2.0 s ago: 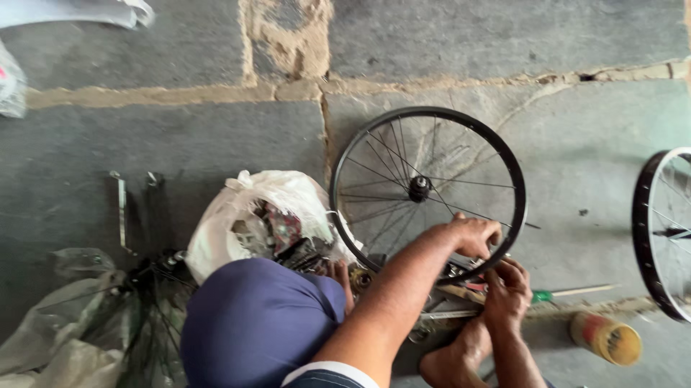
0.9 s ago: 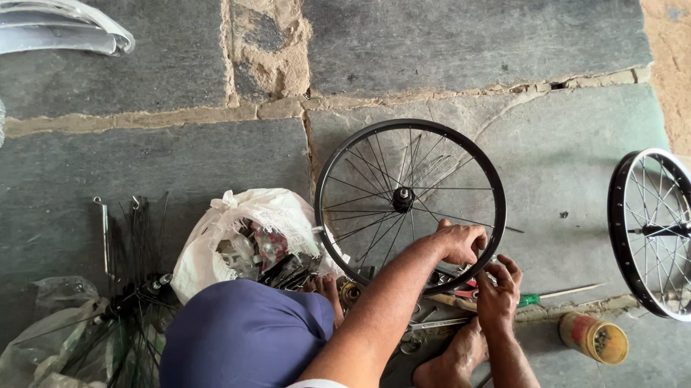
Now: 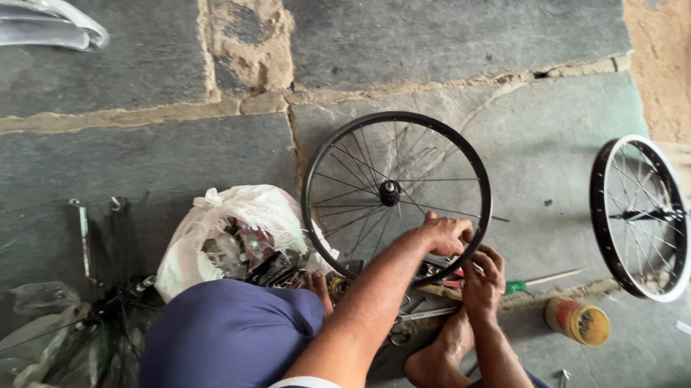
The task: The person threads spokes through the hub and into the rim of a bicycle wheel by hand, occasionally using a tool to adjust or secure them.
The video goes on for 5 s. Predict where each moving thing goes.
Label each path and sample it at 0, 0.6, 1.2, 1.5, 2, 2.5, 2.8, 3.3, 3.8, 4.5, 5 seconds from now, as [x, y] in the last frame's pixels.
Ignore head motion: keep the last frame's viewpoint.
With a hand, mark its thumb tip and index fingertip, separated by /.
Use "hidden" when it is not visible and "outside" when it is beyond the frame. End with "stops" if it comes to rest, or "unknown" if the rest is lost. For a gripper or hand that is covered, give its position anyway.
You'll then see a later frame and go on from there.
left hand: [468, 257]/[467, 240] [456, 253]/[460, 240] [463, 250]/[461, 240] [455, 248]/[456, 245] [457, 248]/[455, 247] [457, 246]/[454, 241] [455, 246]/[454, 243] [458, 243]/[454, 242] [459, 242]/[450, 243] [296, 173]/[291, 175] [297, 175]/[296, 174]

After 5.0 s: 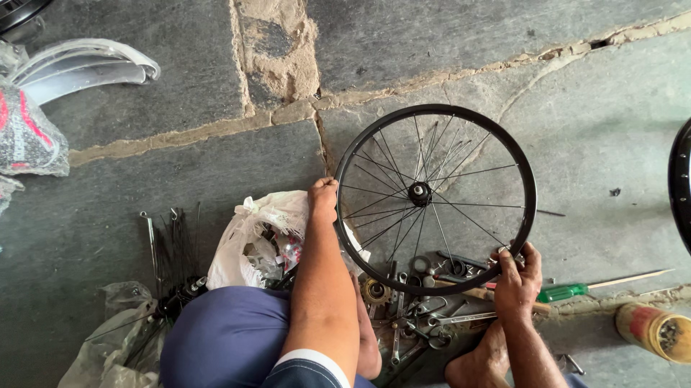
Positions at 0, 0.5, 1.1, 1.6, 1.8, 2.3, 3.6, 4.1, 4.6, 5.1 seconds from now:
black spoked bicycle wheel: [432, 198] [436, 192] [431, 204] [431, 204] [431, 204] [430, 202] [435, 196] [431, 200] [420, 209] [417, 202]
left hand: [337, 179]/[336, 177] [338, 176]/[331, 171] [497, 278]/[477, 251] [435, 230]/[416, 226] [415, 226]/[401, 214] [421, 229]/[413, 217] [422, 192]/[419, 188] [443, 247]/[440, 240] [427, 265]/[425, 264] [436, 229]/[440, 238]
right hand: [506, 252]/[517, 243] [497, 251]/[511, 236] [539, 248]/[515, 240] [526, 244]/[509, 243] [502, 243]/[515, 233] [432, 208]/[420, 199] [422, 217]/[416, 218] [446, 242]/[451, 245] [464, 238]/[456, 236] [455, 261]/[457, 252]

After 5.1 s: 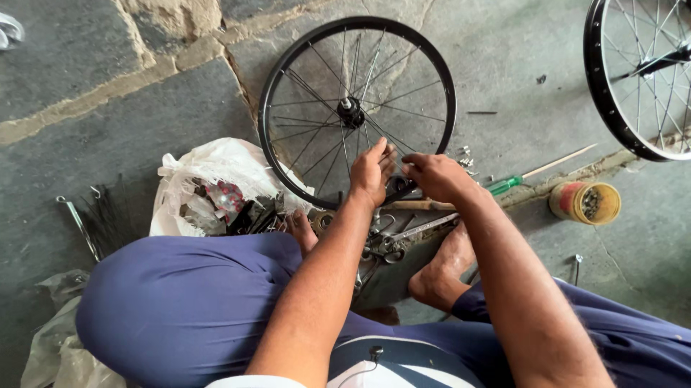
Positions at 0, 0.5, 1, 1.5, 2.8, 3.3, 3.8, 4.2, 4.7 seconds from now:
left hand: [383, 140]/[388, 149] [417, 157]/[414, 165] [431, 150]/[423, 154] [436, 150]/[427, 159] [429, 139]/[428, 146] [425, 135]/[423, 145] [428, 133]/[427, 142] stops
right hand: [405, 169]/[407, 161] [481, 131]/[484, 132] [410, 217]/[408, 214] [475, 161]/[475, 156] [464, 157]/[467, 149] [462, 163]/[468, 157] [472, 152]/[471, 146] [459, 146]/[460, 142] [458, 143]/[459, 140]

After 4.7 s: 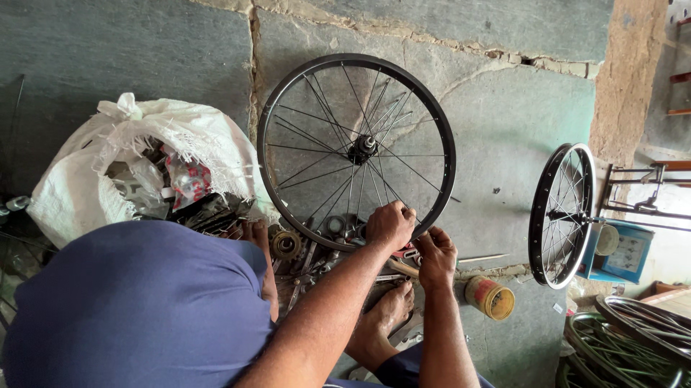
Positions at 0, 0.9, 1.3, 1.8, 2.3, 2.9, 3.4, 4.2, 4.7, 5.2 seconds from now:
black spoked bicycle wheel: [357, 151] [361, 150] [367, 151] [369, 154] [370, 156] [370, 155] [373, 159] [366, 162] [360, 160] [360, 165]
left hand: [412, 209]/[404, 215] [414, 226]/[417, 217] [422, 219]/[416, 216] [427, 220]/[418, 219] [425, 224]/[420, 221] [426, 220]/[416, 219] [428, 223]/[420, 224] [420, 222]/[414, 222] stops
right hand: [423, 230]/[423, 226] [418, 230]/[419, 223] [423, 229]/[425, 220] [424, 231]/[426, 224] [426, 231]/[427, 224] [421, 231]/[423, 225] [425, 234]/[426, 226] [441, 236]/[445, 230] [437, 245]/[437, 242] [438, 244]/[438, 240]

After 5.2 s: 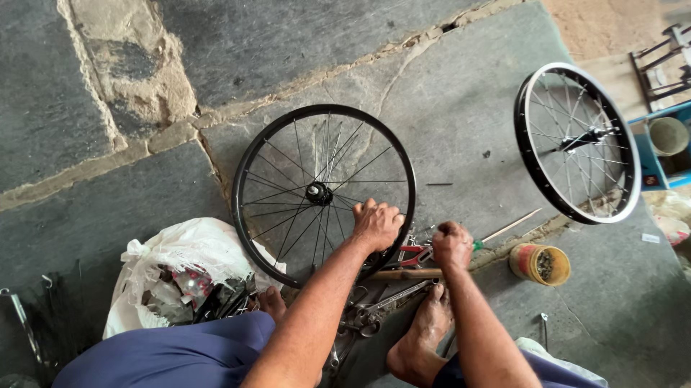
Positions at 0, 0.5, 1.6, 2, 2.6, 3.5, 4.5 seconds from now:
left hand: [399, 216]/[395, 220] [385, 231]/[378, 226] [391, 229]/[386, 228] [388, 225]/[382, 224] [386, 226]/[381, 225] [389, 224]/[384, 224] [401, 215]/[389, 219]
right hand: [441, 231]/[441, 227] [410, 224]/[408, 217] [408, 244]/[414, 240] [404, 241]/[409, 237] [403, 244]/[409, 239] [407, 242]/[414, 237] [408, 236]/[410, 228]

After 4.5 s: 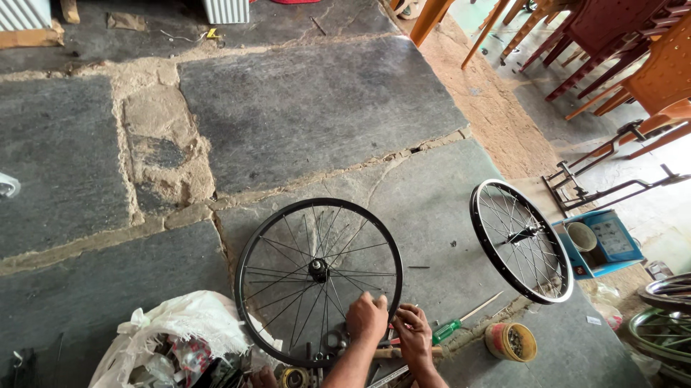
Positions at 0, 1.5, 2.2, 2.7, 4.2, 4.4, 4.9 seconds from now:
left hand: [385, 297]/[375, 303] [397, 327]/[390, 310] [395, 327]/[389, 310] [394, 327]/[388, 310] [397, 318]/[388, 296] [393, 319]/[385, 299] [393, 315]/[379, 311]

